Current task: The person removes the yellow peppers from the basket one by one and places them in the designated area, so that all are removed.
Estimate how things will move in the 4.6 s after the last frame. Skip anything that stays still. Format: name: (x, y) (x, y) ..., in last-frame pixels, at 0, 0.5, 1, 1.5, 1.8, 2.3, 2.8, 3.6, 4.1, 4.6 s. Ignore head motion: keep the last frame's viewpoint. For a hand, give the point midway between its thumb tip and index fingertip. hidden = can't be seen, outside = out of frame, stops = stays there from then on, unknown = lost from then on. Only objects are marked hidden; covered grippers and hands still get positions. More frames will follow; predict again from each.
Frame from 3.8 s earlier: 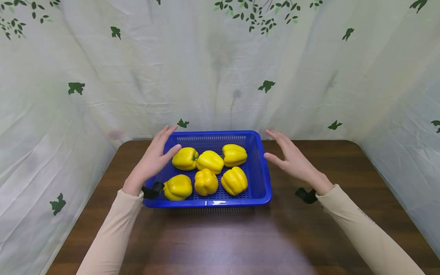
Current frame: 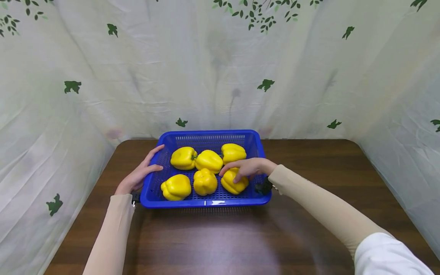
yellow bell pepper: (234, 181) (230, 179) (231, 170) (238, 163) (244, 158) (257, 151) (269, 146) (277, 148) (279, 153) (278, 155)
right hand: (222, 179) (218, 173) (222, 161) (232, 156) (238, 150) (252, 142) (265, 137) (274, 139) (275, 144) (274, 146)

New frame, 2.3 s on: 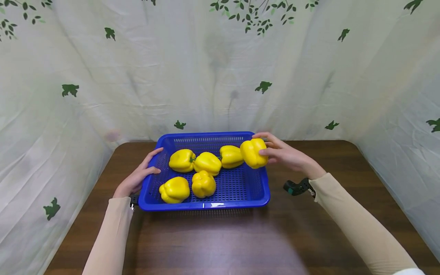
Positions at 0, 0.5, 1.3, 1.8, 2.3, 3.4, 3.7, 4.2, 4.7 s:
yellow bell pepper: (254, 153) (266, 147) (275, 150) (276, 154) (275, 156) (277, 158) stops
right hand: (250, 144) (263, 138) (271, 141) (273, 145) (272, 147) (275, 149) (277, 150) (283, 140) (277, 137)

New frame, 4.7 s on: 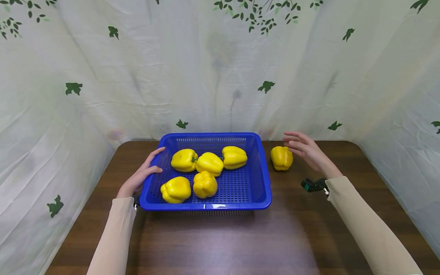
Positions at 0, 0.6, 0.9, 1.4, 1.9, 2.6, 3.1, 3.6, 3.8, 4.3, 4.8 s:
yellow bell pepper: (234, 157) (234, 157) (234, 157) (234, 157) (234, 157) (234, 157) (235, 165) (234, 171) (234, 172) (233, 172) (233, 166)
right hand: (280, 137) (259, 141) (248, 142) (235, 139) (228, 139) (225, 144) (223, 157) (222, 164) (221, 166) (221, 165) (225, 158)

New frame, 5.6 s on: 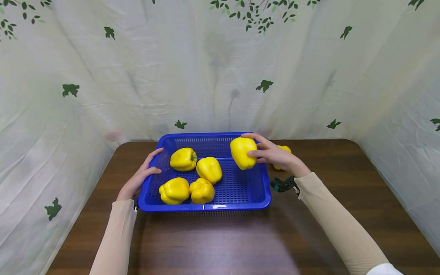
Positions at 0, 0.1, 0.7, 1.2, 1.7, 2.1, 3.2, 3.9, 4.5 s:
yellow bell pepper: (243, 153) (245, 152) (259, 147) (270, 147) (287, 149) (297, 150) (303, 155) stops
right hand: (239, 144) (241, 143) (255, 138) (267, 139) (284, 140) (294, 141) (301, 146) (299, 148) (307, 145)

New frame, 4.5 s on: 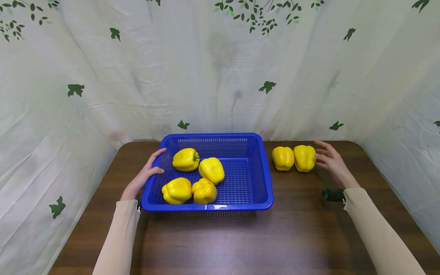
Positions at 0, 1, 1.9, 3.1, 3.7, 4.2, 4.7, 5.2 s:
right hand: (309, 146) (291, 146) (257, 147) (224, 147) (212, 154) (208, 158) (204, 163) (203, 167)

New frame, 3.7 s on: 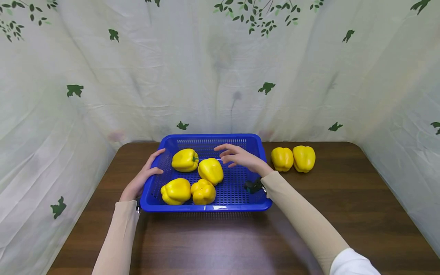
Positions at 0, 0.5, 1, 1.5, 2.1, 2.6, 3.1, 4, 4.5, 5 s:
yellow bell pepper: (210, 171) (210, 171) (210, 172) (209, 172) (210, 169) (215, 164) (222, 162) (236, 156) (242, 153) (254, 150)
right hand: (212, 154) (207, 158) (203, 164) (202, 167) (203, 163) (208, 157) (215, 155) (230, 149) (238, 146) (250, 143)

